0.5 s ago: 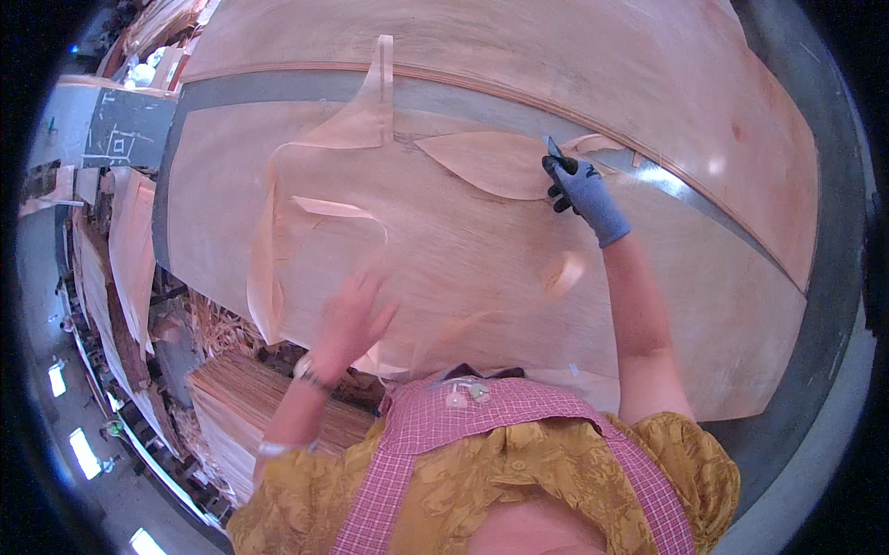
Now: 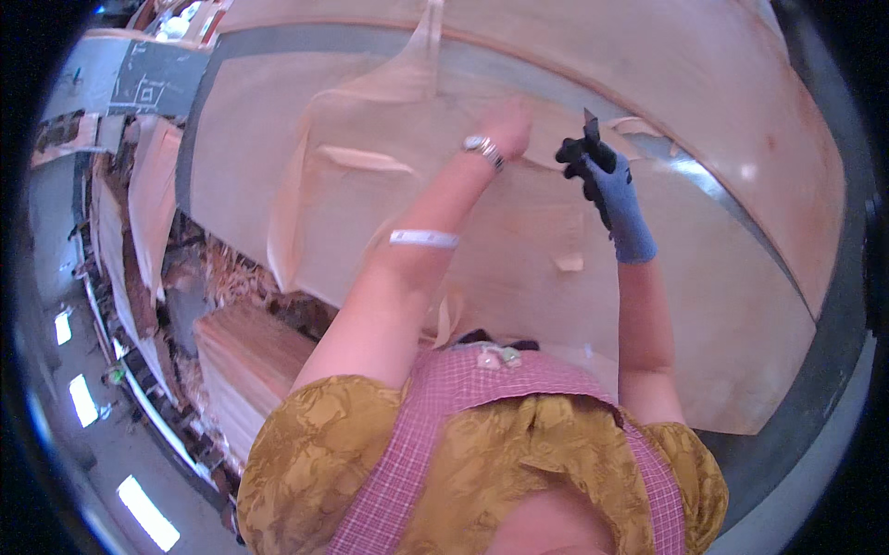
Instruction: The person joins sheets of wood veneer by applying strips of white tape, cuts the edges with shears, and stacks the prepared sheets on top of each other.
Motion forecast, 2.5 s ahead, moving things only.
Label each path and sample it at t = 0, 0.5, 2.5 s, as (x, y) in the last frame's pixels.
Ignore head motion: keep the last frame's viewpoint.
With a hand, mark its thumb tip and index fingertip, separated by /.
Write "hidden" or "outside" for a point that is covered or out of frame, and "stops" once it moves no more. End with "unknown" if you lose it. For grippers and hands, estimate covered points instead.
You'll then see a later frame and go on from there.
utility knife: (592, 132) (444, 215) (545, 97)
left hand: (515, 131)/(516, 125) (521, 142)/(521, 133) (513, 123)/(519, 102)
right hand: (572, 152)/(562, 147) (451, 233)/(432, 211) (551, 115)/(561, 110)

